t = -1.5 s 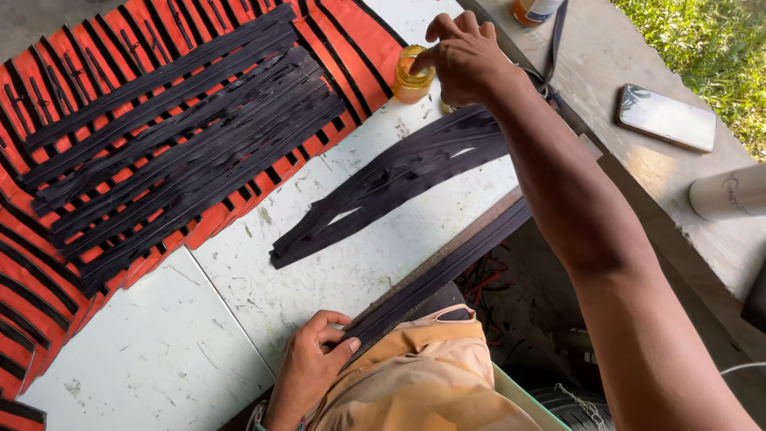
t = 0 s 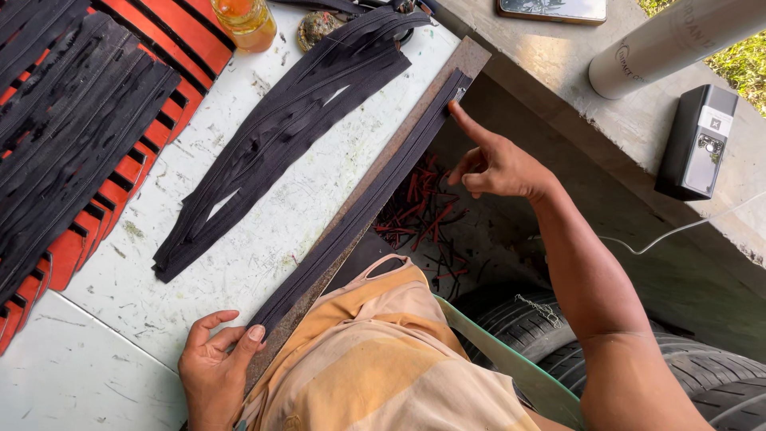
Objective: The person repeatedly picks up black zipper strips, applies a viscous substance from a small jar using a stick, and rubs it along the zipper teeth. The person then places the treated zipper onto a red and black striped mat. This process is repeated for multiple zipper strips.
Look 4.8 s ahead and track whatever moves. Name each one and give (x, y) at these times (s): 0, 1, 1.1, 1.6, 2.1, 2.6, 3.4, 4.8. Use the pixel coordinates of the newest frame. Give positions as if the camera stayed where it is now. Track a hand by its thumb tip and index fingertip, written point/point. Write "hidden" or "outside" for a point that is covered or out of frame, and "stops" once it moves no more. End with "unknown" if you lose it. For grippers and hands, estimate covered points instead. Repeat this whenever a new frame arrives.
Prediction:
black zipper strip: (359, 208) (356, 215) (363, 221) (358, 243) (363, 217) (366, 215) (361, 218) (352, 232)
left hand: (259, 331)/(238, 315) (272, 336)/(251, 314) (278, 339)/(256, 316) (280, 336)/(262, 315) (266, 334)/(242, 315) (269, 338)/(241, 318) (265, 343)/(237, 321) (264, 350)/(236, 329)
right hand: (472, 180)/(456, 101) (401, 226)/(366, 202) (384, 151)/(347, 119) (321, 35)/(283, 37) (443, 207)/(382, 112) (428, 285)/(385, 220) (380, 327)/(339, 272) (358, 308)/(320, 282)

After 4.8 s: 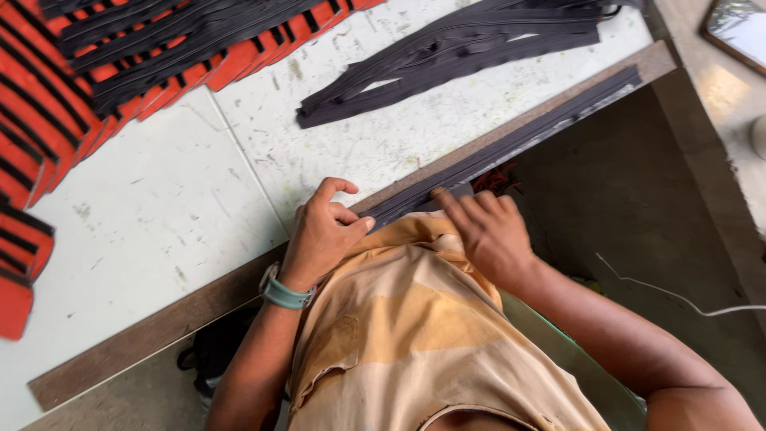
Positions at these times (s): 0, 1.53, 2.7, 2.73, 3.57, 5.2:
black zipper strip: (500, 150) (501, 147) (502, 151) (503, 149) (503, 143) (595, 58)
left hand: (372, 220)/(354, 191) (371, 212)/(355, 185) (371, 215)/(355, 187) (371, 215)/(355, 187) (371, 212)/(355, 186) (522, 125)/(548, 20)
right hand: (458, 226)/(442, 185) (564, 13)/outside (500, 217)/(482, 166) (513, 209)/(492, 159) (489, 217)/(455, 182) outside

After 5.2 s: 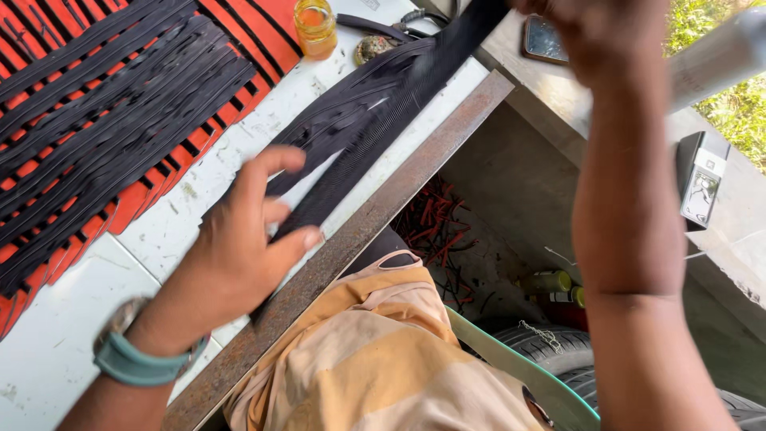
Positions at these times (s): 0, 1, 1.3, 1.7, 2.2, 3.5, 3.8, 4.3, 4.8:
black zipper strip: (371, 146) (401, 201) (392, 223) (394, 224) (390, 193) (386, 190) (387, 190) (392, 189) (386, 199)
left hand: (319, 228)/(296, 149) (312, 300)/(293, 261) (314, 308)/(298, 274) (314, 308)/(299, 281) (297, 298)/(280, 274) (292, 308)/(272, 279) stops
right hand: (515, 28)/outside (416, 48)/outside (364, 31)/(320, 29) (358, 18)/(317, 24) (498, 79)/(484, 18) (483, 157)/(479, 95) (477, 167)/(463, 110) (455, 204)/(438, 139) (474, 165)/(463, 118)

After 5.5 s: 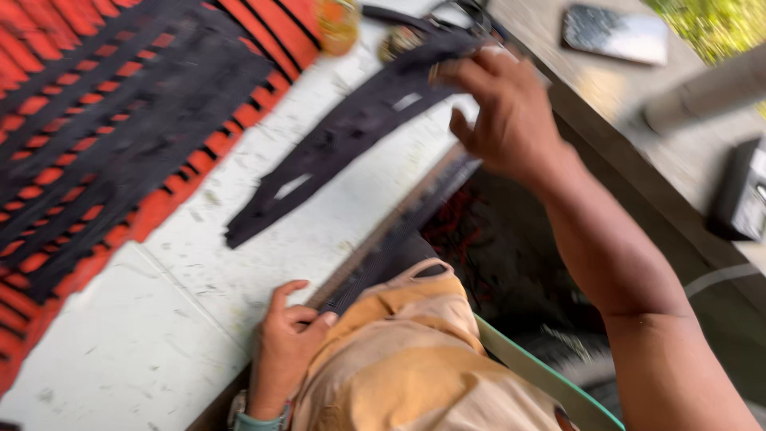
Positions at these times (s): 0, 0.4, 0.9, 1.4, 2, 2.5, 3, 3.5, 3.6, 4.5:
black zipper strip: (410, 224) (421, 232) (417, 198) (420, 201) (415, 199) (398, 221) (399, 208) (410, 196) (412, 201) (405, 209)
left hand: (329, 316)/(307, 285) (338, 319)/(317, 286) (317, 308)/(295, 280) (323, 312)/(292, 282) (316, 315)/(288, 284) (315, 312)/(290, 285) (306, 314)/(276, 286) (307, 316)/(274, 287) stops
right hand: (457, 116)/(436, 84) (387, 32)/(346, 29) (434, 72)/(398, 7) (470, 244)/(457, 166) (424, 289)/(384, 263) (349, 31)/(330, 0) (387, 128)/outside (412, 336)/(365, 279) (397, 322)/(365, 260) (379, 333)/(339, 300)

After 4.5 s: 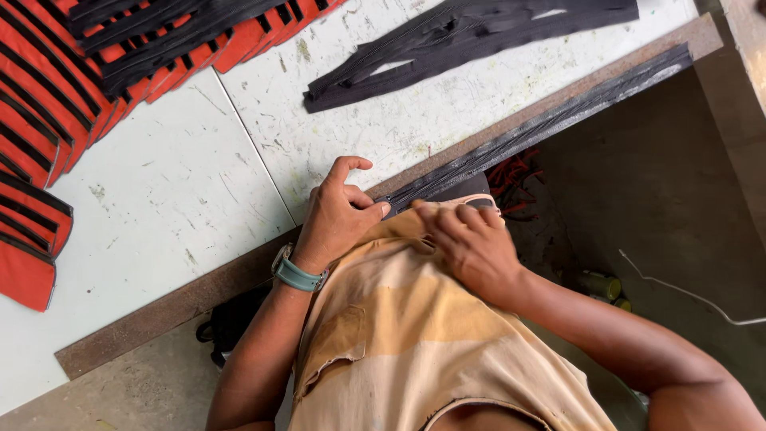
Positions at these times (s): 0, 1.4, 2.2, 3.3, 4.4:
right hand: (441, 247)/(421, 199) (519, 86)/outside (453, 243)/(438, 199) unknown

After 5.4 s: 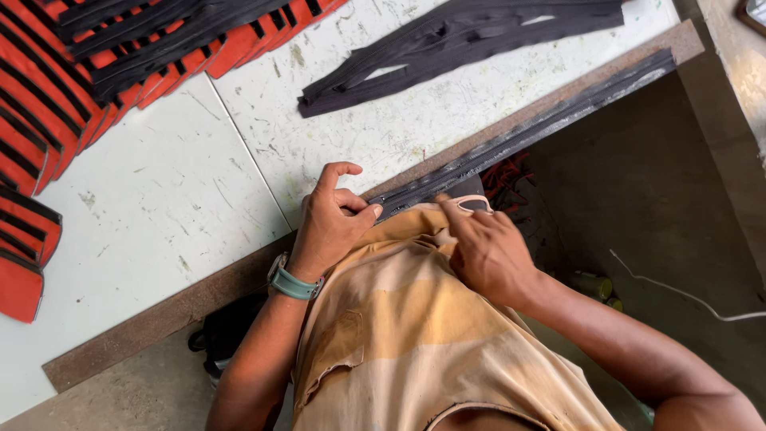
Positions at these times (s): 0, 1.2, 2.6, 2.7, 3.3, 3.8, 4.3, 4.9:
black zipper strip: (524, 136) (520, 139) outside outside outside stops
black zipper strip: hidden hidden hidden hidden hidden outside outside (499, 117)
left hand: (378, 206)/(359, 171) (377, 205)/(360, 169) (104, 54)/(43, 8) outside outside (328, 37)/(319, 22) outside (341, 137)/(344, 134)
right hand: (458, 244)/(447, 191) (533, 199)/(506, 165) outside outside outside (383, 35)/outside outside (677, 106)/(680, 44)

